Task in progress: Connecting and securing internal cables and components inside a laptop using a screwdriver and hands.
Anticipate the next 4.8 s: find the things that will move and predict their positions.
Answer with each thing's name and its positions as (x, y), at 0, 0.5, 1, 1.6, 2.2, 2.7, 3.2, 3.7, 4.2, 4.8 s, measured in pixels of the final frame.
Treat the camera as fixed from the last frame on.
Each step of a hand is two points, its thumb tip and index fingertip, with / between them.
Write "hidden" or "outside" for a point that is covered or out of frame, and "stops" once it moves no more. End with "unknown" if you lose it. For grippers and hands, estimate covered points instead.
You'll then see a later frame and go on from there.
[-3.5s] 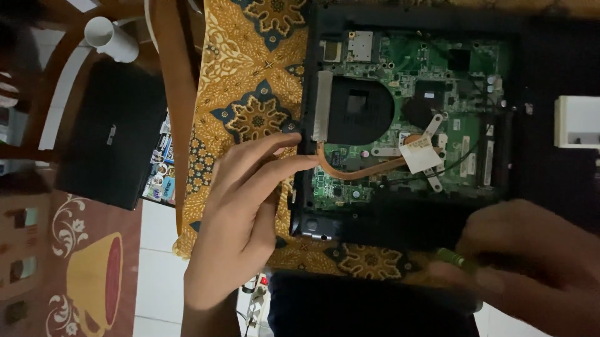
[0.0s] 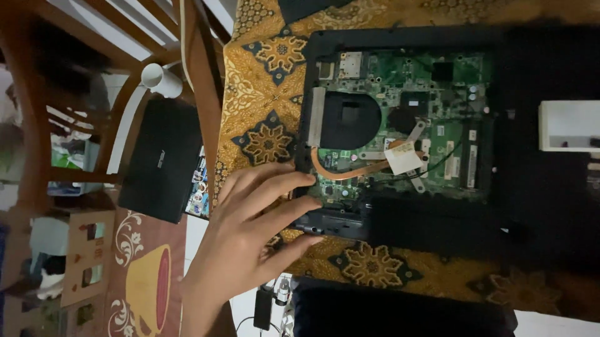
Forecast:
green screwdriver: hidden hidden (411, 231) (375, 247) hidden hidden outside outside outside outside
left hand: (321, 235)/(319, 208) (318, 232)/(317, 206) (310, 230)/(312, 204) (304, 230)/(303, 205) (315, 232)/(308, 202) (330, 229)/(316, 197) (338, 232)/(333, 197) (472, 162)/(469, 114) (524, 185)/(585, 128) (499, 182)/(560, 132)

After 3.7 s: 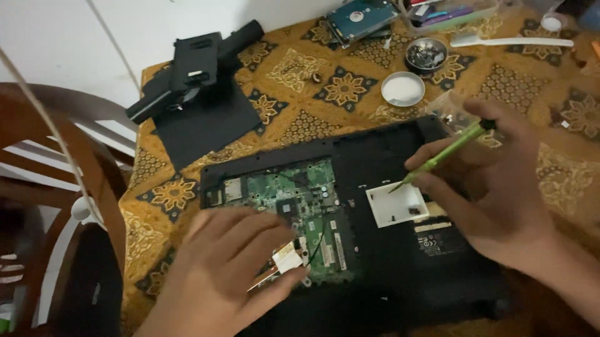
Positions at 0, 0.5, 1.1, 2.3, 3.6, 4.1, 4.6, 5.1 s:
green screwdriver: (444, 154) (457, 165) (455, 192) (457, 249) (452, 314) (443, 313) (436, 317) (446, 326)
left hand: (306, 274)/(296, 234) (361, 277)/(378, 226) (350, 274)/(374, 226) (354, 262)/(349, 260) (368, 306)/(345, 331) (352, 308)/(348, 323) (334, 277)/(347, 282) (336, 273)/(353, 286)
right hand: (423, 184)/(460, 104) (437, 191)/(470, 125) (430, 202)/(452, 155) (423, 260)/(408, 243) (448, 334)/(415, 288) (439, 332)/(411, 285) outside/(396, 288) outside/(419, 319)

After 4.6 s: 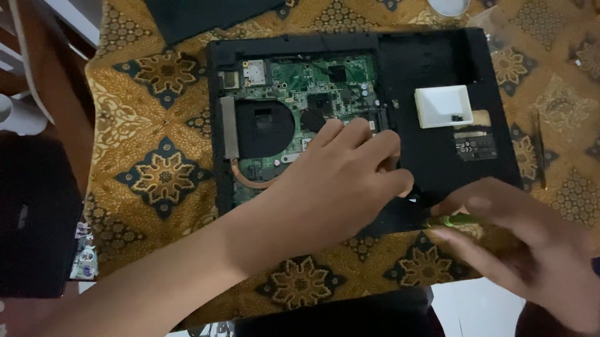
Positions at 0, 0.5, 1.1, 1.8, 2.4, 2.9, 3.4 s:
green screwdriver: (464, 221) (468, 230) (471, 233) (475, 244) (465, 249) (459, 251) hidden
left hand: (382, 177)/(396, 182) (383, 174)/(400, 186) (386, 172)/(402, 186) (388, 173)/(399, 185) (392, 177)/(401, 185) (391, 178)/(403, 188) (391, 197)/(399, 192)
right hand: (449, 248)/(428, 196) (445, 251)/(442, 226) (456, 249)/(449, 212) (445, 257)/(430, 213) (487, 228)/(436, 223) (476, 232)/(439, 228) (542, 149)/(497, 142)

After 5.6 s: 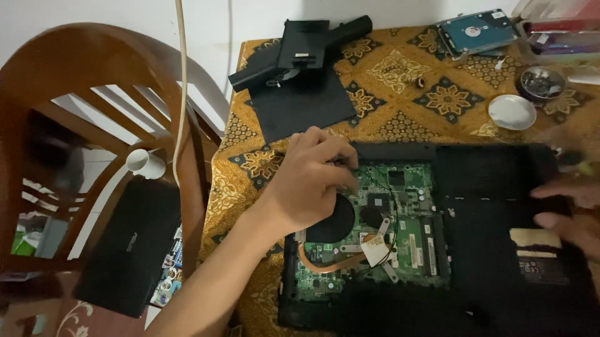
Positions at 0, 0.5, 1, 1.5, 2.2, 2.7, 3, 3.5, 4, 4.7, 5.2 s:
green screwdriver: (574, 167) (549, 196) (547, 198) (544, 199) (541, 198) (479, 208) (483, 211) (481, 196) (456, 210) (471, 214) (466, 217)
thin black antenna cable: (393, 206) (395, 206) (396, 212) (397, 211) (403, 215) (416, 235) (425, 250) (423, 203) (417, 206) (417, 213) (417, 231)
left hand: (323, 173)/(349, 197) (350, 192)/(375, 212) (361, 205)/(387, 219) (350, 194)/(379, 201) (392, 182)/(394, 186) (450, 219)/(456, 220) (424, 209)/(434, 212) (369, 183)/(378, 175) (356, 177)/(358, 167) (343, 155)/(348, 150) (404, 265)/(422, 215)
right hand: (530, 217)/(523, 198) (503, 229)/(496, 198) (502, 231)/(495, 201) (503, 233)/(496, 202) (500, 232)/(495, 203) (450, 253)/(446, 223) (456, 247)/(455, 244) (452, 232)/(450, 227) (442, 255)/(428, 208) (461, 245)/(444, 221) (446, 257)/(425, 221)

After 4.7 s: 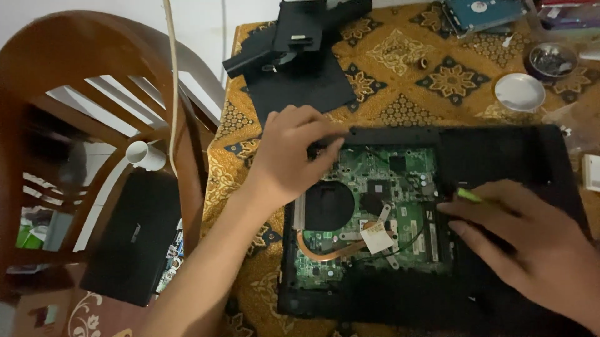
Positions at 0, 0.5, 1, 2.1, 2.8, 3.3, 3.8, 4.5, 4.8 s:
green screwdriver: (474, 198) (470, 202) (460, 213) (435, 243) (417, 213) (414, 207) (414, 200) (427, 190) (426, 195)
thin black antenna cable: (419, 198) (418, 217) (417, 214) (416, 208) (403, 200) (401, 196) (399, 190) (394, 188) (394, 187)
left hand: (341, 140)/(347, 135) (404, 252)/(423, 200) (403, 240)/(419, 189) (409, 203)/(425, 190) (397, 180)/(416, 183) (402, 173)/(405, 180) (388, 169)/(385, 171) (378, 166)/(371, 167) (368, 164)/(356, 165)
right hand: (464, 230)/(447, 206) (448, 243)/(427, 207) (454, 251)/(435, 219) (437, 280)/(413, 257) (430, 248)/(398, 227) (419, 236)/(397, 224) (409, 228)/(392, 212) (422, 225)/(406, 204) (424, 230)/(403, 205)

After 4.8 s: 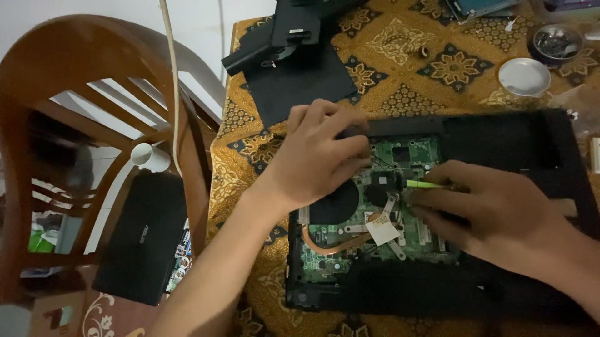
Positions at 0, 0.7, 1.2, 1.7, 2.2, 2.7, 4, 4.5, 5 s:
green screwdriver: (431, 185) (423, 205) (425, 209) (423, 209) (421, 208) (425, 220) (449, 195) (376, 134) (369, 117)
thin black antenna cable: (397, 178) (396, 178) (395, 178) (395, 177) (399, 182) (397, 184) (400, 175) (339, 147) (351, 152)
left hand: (371, 156)/(359, 157) (365, 160)/(353, 164) (363, 158)/(351, 162) (352, 146)/(343, 150) (383, 168)/(390, 171) (388, 172)/(384, 170) (309, 142)/(321, 136) (291, 146)/(302, 133) (310, 151)/(316, 139)
right hand: (429, 221)/(408, 197) (427, 234)/(396, 218) (435, 241)/(403, 224) (442, 239)/(402, 220) (442, 238)/(401, 221) (447, 251)/(414, 232) (457, 244)/(428, 200) (371, 178)/(354, 146) (363, 153)/(350, 136)

